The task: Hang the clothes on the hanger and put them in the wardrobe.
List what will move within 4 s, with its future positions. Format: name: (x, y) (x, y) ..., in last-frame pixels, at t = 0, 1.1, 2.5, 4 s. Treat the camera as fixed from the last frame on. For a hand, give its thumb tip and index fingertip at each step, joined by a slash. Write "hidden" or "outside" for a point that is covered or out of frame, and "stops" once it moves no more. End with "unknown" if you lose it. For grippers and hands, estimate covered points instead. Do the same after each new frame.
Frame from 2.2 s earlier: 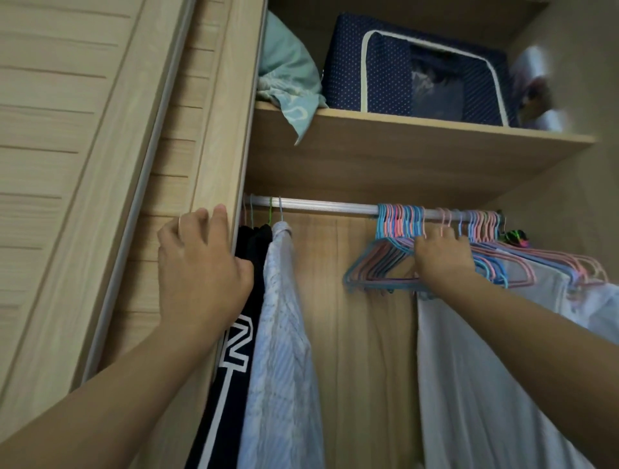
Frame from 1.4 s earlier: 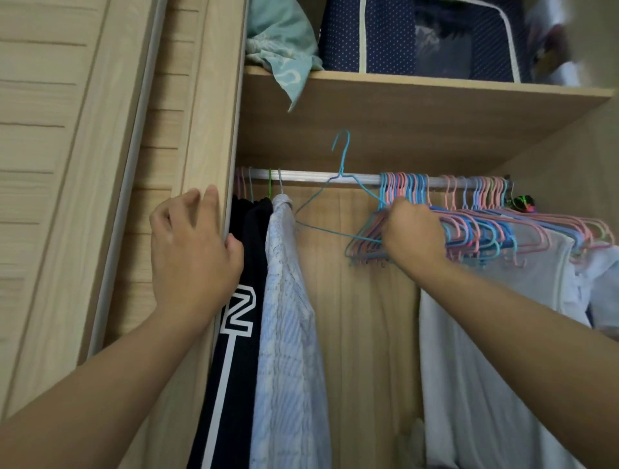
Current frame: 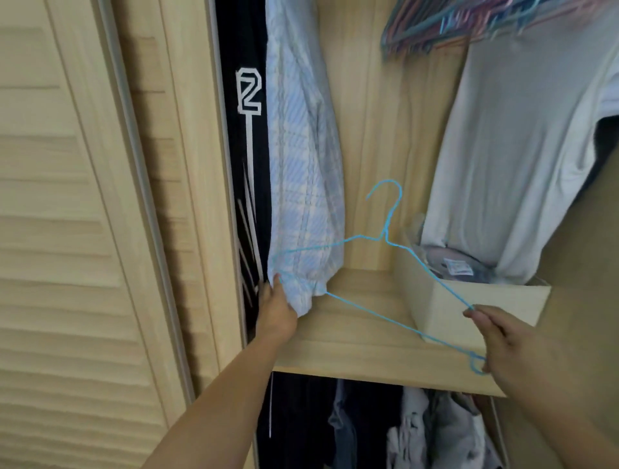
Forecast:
light blue wire hanger: (385, 271) (372, 311) hidden hidden
left hand: (285, 308)/(273, 275) (288, 328)/(266, 287) unknown
right hand: (479, 309)/(467, 315) (441, 379)/(426, 378) unknown

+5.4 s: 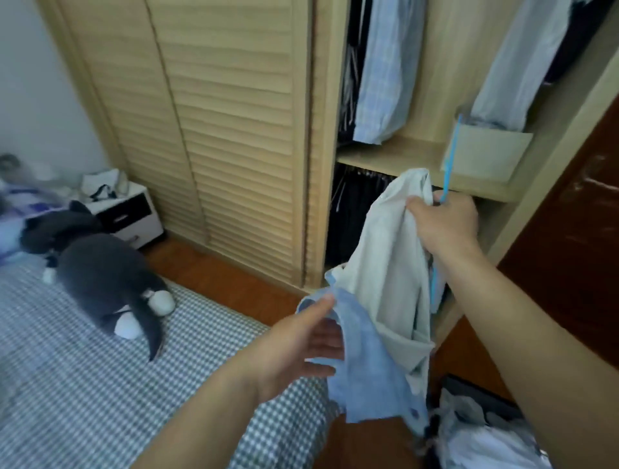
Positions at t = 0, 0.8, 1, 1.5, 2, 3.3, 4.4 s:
light blue wire hanger: (444, 198) (464, 201) (434, 215) (330, 272) (344, 270) (305, 147) (346, 169)
blue denim shirt with cream lining: (382, 309) (251, 308) (275, 326) (285, 365) (329, 389) (278, 328) (369, 321)
left hand: (337, 294)/(354, 333) (229, 92)/(238, 95) (206, 122)/(189, 136) (194, 153)/(163, 171) (309, 190)/(289, 203) (208, 89)/(171, 38) (279, 168)/(264, 198)
right hand: (412, 196)/(417, 213) (494, 144)/(498, 172) (449, 159)/(461, 194) (321, 219)/(347, 246) (340, 224)/(358, 254) (403, 103)/(406, 116) (390, 124)/(393, 135)

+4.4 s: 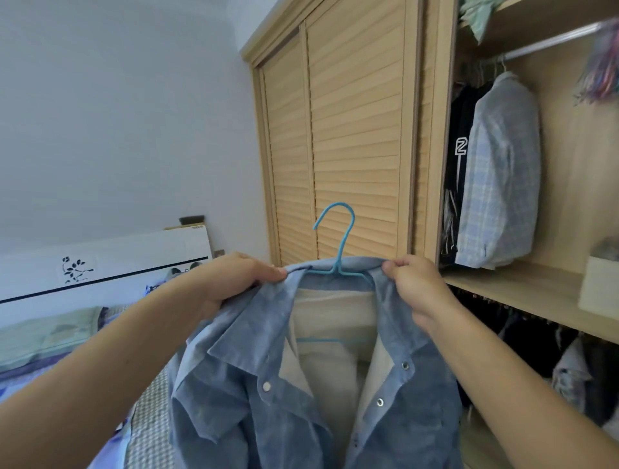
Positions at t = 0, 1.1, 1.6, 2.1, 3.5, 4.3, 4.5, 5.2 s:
light blue wire hanger: (336, 285) (318, 260) (376, 228) (351, 242) (274, 199) (223, 399) stops
blue denim shirt with cream lining: (319, 377) (316, 361) (365, 346) (362, 364) (281, 347) outside stops
left hand: (285, 280)/(283, 293) (269, 265)/(271, 278) (244, 291)/(243, 307) (311, 262)/(294, 261) (218, 197)/(228, 203) (207, 417)/(202, 409) outside outside
right hand: (385, 262)/(380, 269) (372, 279)/(376, 292) (421, 216)/(418, 230) (393, 235)/(390, 247) (347, 198)/(338, 199) (270, 417)/(272, 400) outside outside

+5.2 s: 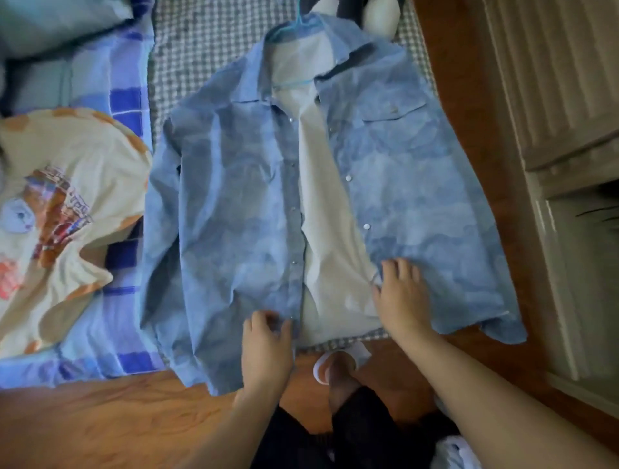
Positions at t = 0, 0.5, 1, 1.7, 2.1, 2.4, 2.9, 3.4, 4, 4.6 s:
blue denim shirt with cream lining: (319, 198) (318, 211) (303, 215) (294, 225) (295, 221) (301, 221) (304, 217) (298, 221) (296, 223) (298, 227)
left hand: (288, 321)/(278, 322) (292, 332)/(282, 340) (309, 321)/(311, 323) (306, 331)/(307, 331) (284, 326)/(291, 327) (283, 285)/(293, 270) (308, 258)/(288, 259) (290, 265)/(292, 267) (292, 265)/(300, 272) (268, 225)/(273, 219)
right hand: (377, 295)/(387, 276) (380, 295)/(378, 288) (320, 330)/(318, 328) (310, 330)/(313, 345) (325, 312)/(322, 308) (308, 262)/(319, 256) (319, 263)/(318, 269) (306, 263)/(303, 262) (305, 268)/(301, 271) (311, 230)/(312, 218)

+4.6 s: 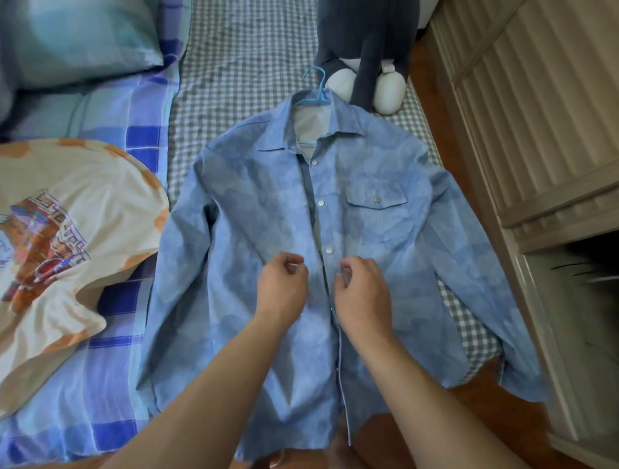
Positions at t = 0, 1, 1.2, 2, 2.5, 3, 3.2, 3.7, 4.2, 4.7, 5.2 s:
blue denim shirt with cream lining: (327, 271) (334, 257) (332, 255) (328, 251) (329, 250) (323, 231) (326, 227) (323, 226) (325, 227) (317, 217) (316, 219)
left hand: (297, 268)/(301, 262) (319, 252)/(316, 257) (323, 254)/(328, 260) (320, 259)/(311, 268) (315, 235)/(320, 243) (302, 142)/(299, 138) (299, 113)/(294, 99) (317, 192)/(298, 198) (318, 194)/(302, 198) (308, 191)/(319, 193) (306, 190)/(317, 195)
right hand: (341, 275)/(341, 263) (333, 254)/(333, 255) (330, 253)/(328, 253) (330, 257)/(328, 265) (334, 258)/(334, 269) (334, 138)/(323, 124) (380, 101)/(384, 86) (323, 193)/(344, 188) (341, 201)/(337, 205) (318, 195)/(314, 201) (318, 197)/(316, 208)

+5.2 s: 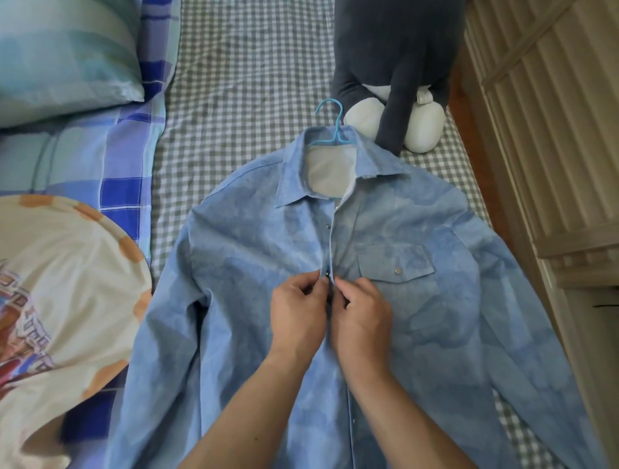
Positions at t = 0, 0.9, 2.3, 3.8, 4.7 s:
blue denim shirt with cream lining: (337, 319) (342, 320) (345, 298) (339, 295) (335, 282)
left hand: (323, 279)/(338, 288) (324, 268)/(328, 275) (336, 215)/(322, 205) (344, 186)/(340, 196) (339, 215)/(345, 207)
right hand: (339, 287)/(336, 302) (352, 303)/(358, 315) (354, 233)/(347, 238) (357, 187)/(352, 184) (442, 176)/(416, 162)

